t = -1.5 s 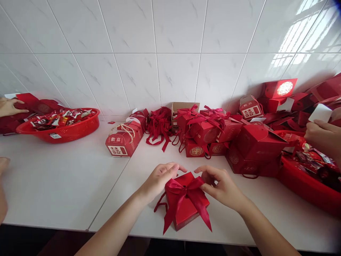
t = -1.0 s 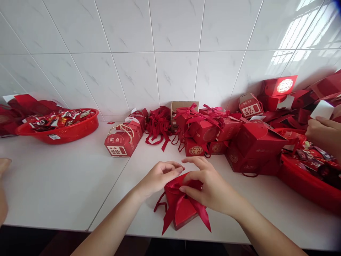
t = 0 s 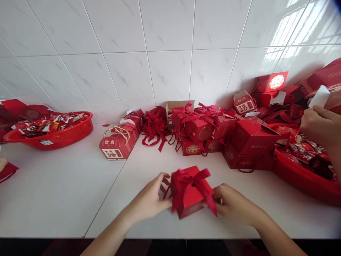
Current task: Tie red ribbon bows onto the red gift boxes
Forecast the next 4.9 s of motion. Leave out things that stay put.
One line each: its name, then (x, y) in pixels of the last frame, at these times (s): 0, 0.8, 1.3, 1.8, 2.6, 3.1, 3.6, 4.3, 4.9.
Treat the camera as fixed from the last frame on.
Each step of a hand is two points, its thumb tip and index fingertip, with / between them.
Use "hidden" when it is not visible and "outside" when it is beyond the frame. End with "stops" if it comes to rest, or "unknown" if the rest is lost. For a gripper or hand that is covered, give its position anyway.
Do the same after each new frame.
red hexagonal gift box with bow: (190, 192) (219, 158) stops
red gift box with gold rope handles: (115, 144) (115, 144) (115, 144) (128, 147) (156, 187) (157, 186) (172, 175) (172, 173) (172, 171)
red satin ribbon: hidden hidden hidden hidden (161, 146) (183, 156) (237, 182) (182, 155) (183, 156)
left hand: (175, 198)/(173, 183) (187, 202)/(196, 182) (146, 155)/(129, 139) (140, 163)/(111, 140) (153, 208)/(134, 170) (156, 210)/(141, 170) (152, 178)/(159, 147) (175, 168)/(176, 165) (175, 163)/(179, 162)
right hand: (210, 204)/(221, 214) (198, 197)/(185, 166) (196, 181)/(197, 156) (192, 184)/(188, 175) (156, 153)/(157, 148) unknown

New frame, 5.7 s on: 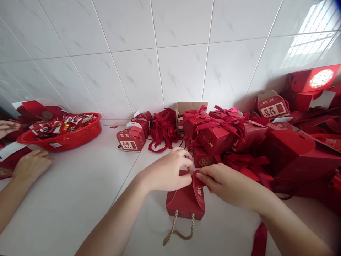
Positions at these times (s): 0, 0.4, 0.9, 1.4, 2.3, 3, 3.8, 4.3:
red gift box with gold rope handles: (185, 197) (186, 193) (187, 193) (191, 200) (196, 211) (200, 214) (199, 211) (199, 211)
red satin ribbon: (198, 176) (189, 163) (220, 187) (276, 230) (204, 204) (193, 200) (199, 206) (198, 193)
left hand: (187, 175)/(189, 180) (183, 150)/(182, 160) (170, 200)/(169, 193) (172, 205)/(173, 210) (175, 212)/(168, 239) (165, 184)/(163, 195) (177, 195)/(179, 200) (162, 187)/(156, 197)
right hand: (199, 174)/(210, 190) (189, 173)/(188, 177) unknown

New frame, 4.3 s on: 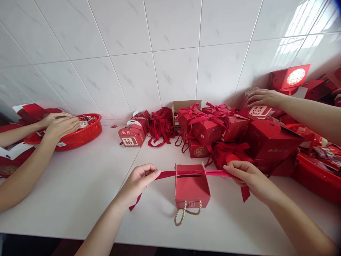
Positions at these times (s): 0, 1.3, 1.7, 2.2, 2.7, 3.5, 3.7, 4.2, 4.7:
red gift box with gold rope handles: (192, 186) (192, 186) (192, 186) (190, 189) (191, 189) (196, 178) (193, 173) (196, 180) (196, 182)
red satin ribbon: (191, 173) (191, 172) (190, 172) (189, 179) (189, 180) (197, 167) (198, 165) (196, 167) (195, 171)
left hand: (161, 170)/(156, 179) (175, 175)/(166, 187) (174, 175)/(165, 187) (169, 182)/(161, 194) (170, 184)/(161, 194) (169, 200)/(174, 190) (167, 188)/(173, 180) (180, 209)/(178, 181) (169, 182)/(173, 175)
right hand: (224, 165)/(239, 176) (219, 183)/(223, 194) (217, 187)/(220, 196) (218, 188)/(223, 196) (220, 189)/(223, 195) (212, 195)/(219, 216) unknown

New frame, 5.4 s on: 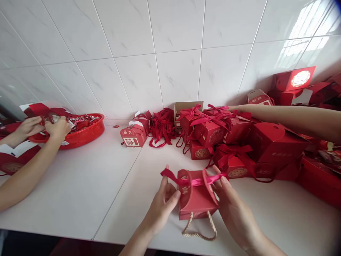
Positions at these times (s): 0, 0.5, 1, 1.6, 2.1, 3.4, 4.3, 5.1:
red satin ribbon: (196, 182) (193, 184) (193, 182) (195, 188) (194, 198) (195, 197) (192, 161) (195, 182)
left hand: (177, 186)/(167, 168) (153, 183)/(163, 174) (144, 186)/(152, 175) (139, 156)/(142, 147) (175, 131)/(174, 141) (191, 133)/(193, 132) (190, 149)/(193, 133) (134, 180)/(139, 171)
right hand: (223, 176)/(214, 167) (231, 176)/(232, 179) (240, 174)/(240, 178) (258, 155)/(254, 150) (229, 129)/(225, 133) (232, 118)/(228, 125) (214, 158)/(198, 163) (258, 186)/(254, 183)

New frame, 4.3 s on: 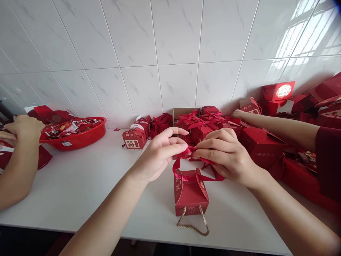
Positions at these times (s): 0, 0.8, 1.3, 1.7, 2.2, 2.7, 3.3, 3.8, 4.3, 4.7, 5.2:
red satin ribbon: (188, 154) (191, 179) (191, 181) (190, 182) (190, 183) (190, 182) (192, 182) (195, 173) (192, 175) (184, 172) (188, 168)
left hand: (186, 145)/(189, 133) (136, 176)/(141, 169) (156, 178)/(158, 174) (178, 182)/(174, 177) (181, 185)/(171, 190) (181, 185)/(162, 187) (186, 183)/(179, 170) (188, 168)/(187, 159) (176, 174)/(172, 178) (178, 174)/(175, 177) (187, 151)/(187, 152)
right hand: (205, 152)/(192, 156) (246, 183)/(244, 181) (235, 185)/(233, 175) (202, 187)/(198, 173) (199, 187)/(211, 193) (204, 185)/(215, 197) (215, 174)/(215, 181) (198, 176)/(193, 169) (193, 172)/(190, 179) (189, 171)/(185, 172) (187, 171)/(195, 184)

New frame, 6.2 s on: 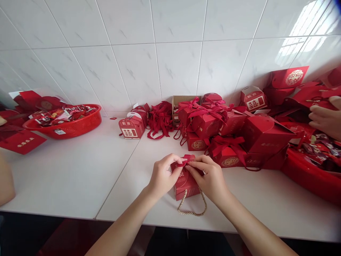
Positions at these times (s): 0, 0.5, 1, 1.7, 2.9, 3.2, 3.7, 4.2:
red gift box with gold rope handles: (187, 181) (187, 180) (186, 185) (189, 190) (186, 190) (186, 189) (187, 188) (189, 188)
red satin ribbon: (185, 162) (186, 166) (187, 171) (188, 179) (188, 183) (187, 182) (186, 183) (189, 179)
left hand: (180, 165)/(181, 166) (183, 162)/(180, 157) (182, 170)/(185, 171) (182, 175)/(184, 174) (186, 178)/(182, 183) (186, 172)/(177, 174) (192, 175)/(175, 174) (191, 178)/(181, 179)
right hand: (188, 166)/(184, 165) (187, 165)/(184, 174) (197, 170)/(191, 168) (188, 169)/(187, 163) (197, 186)/(181, 189) (196, 185)/(182, 191) (197, 183)/(184, 188) (202, 170)/(208, 170)

